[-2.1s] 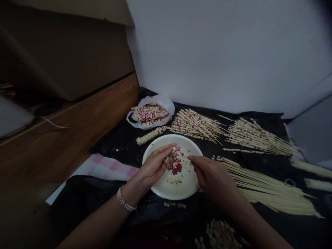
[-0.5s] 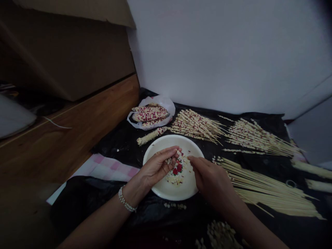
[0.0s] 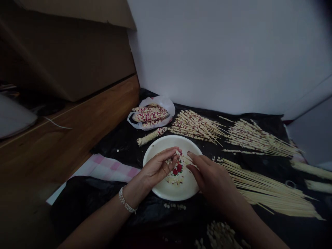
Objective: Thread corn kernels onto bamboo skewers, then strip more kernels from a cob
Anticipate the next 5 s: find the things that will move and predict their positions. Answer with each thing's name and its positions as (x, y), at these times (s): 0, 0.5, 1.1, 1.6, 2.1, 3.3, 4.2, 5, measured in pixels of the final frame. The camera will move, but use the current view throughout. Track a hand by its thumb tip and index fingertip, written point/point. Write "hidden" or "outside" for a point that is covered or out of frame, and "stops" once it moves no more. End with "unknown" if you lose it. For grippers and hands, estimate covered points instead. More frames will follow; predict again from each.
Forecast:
bamboo skewer threaded with corn kernels: (186, 158) (197, 160) (193, 159) (193, 158) (196, 156) (193, 158) (189, 159) (188, 160)
handful of corn kernels: (169, 161) (164, 146) (166, 155) hidden hidden (174, 162) (173, 157) (169, 161)
left hand: (175, 152)/(175, 147) (163, 142)/(163, 138) (168, 145)/(169, 143) (184, 161)/(190, 153) unknown
right hand: (193, 166)/(187, 156) (207, 167)/(208, 177) (201, 165)/(199, 169) (201, 165)/(196, 160) (203, 162)/(198, 157) (198, 163)/(193, 164) (196, 165)/(190, 162) (195, 166)/(189, 163)

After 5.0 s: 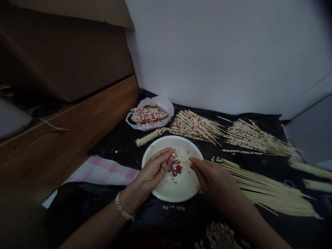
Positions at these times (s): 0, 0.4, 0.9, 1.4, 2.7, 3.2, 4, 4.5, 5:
left hand: (171, 154)/(169, 149) (171, 154)/(171, 149) (172, 152)/(171, 149) (172, 153)/(171, 149) (175, 158)/(179, 152) (172, 153)/(173, 149) stops
right hand: (195, 167)/(189, 164) (195, 169)/(189, 164) (199, 171)/(190, 161) (199, 172)/(188, 161) (200, 168)/(192, 157) (197, 168)/(191, 161) (198, 170)/(190, 162) (198, 171)/(190, 162) (200, 173)/(190, 161)

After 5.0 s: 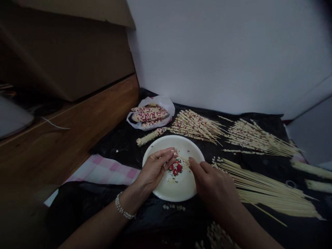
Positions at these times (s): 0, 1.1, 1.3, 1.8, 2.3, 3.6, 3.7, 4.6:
handful of corn kernels: (171, 159) (168, 164) (171, 167) (172, 159) (169, 162) stops
left hand: (173, 153)/(174, 150) (173, 153)/(174, 148) (176, 157)/(177, 152) (177, 162)/(180, 151) (170, 154)/(177, 150) stops

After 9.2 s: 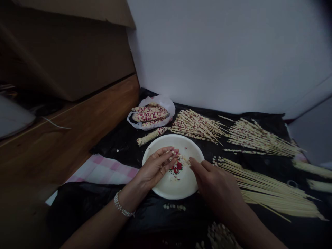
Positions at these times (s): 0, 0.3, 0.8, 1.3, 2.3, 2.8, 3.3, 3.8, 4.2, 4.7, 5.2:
left hand: (172, 153)/(172, 149) (172, 154)/(172, 149) (175, 156)/(176, 152) (174, 155)/(174, 152) (172, 154)/(176, 150) (173, 153)/(175, 149) (174, 154)/(176, 148) (171, 151)/(175, 148) (173, 153)/(175, 149) (169, 153)/(175, 148) (172, 161)/(175, 148)

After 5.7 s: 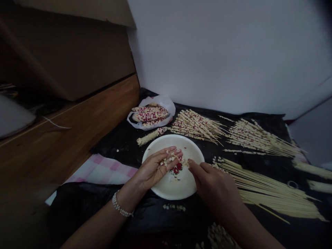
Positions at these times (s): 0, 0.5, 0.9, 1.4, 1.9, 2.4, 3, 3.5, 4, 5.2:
left hand: (171, 154)/(175, 149) (172, 152)/(176, 148) (171, 152)/(174, 148) (170, 153)/(173, 149) (173, 154)/(174, 150) (175, 156)/(177, 153) (167, 148)/(175, 149) (172, 155)/(174, 148) (170, 152)/(172, 146) (174, 155)/(173, 147)

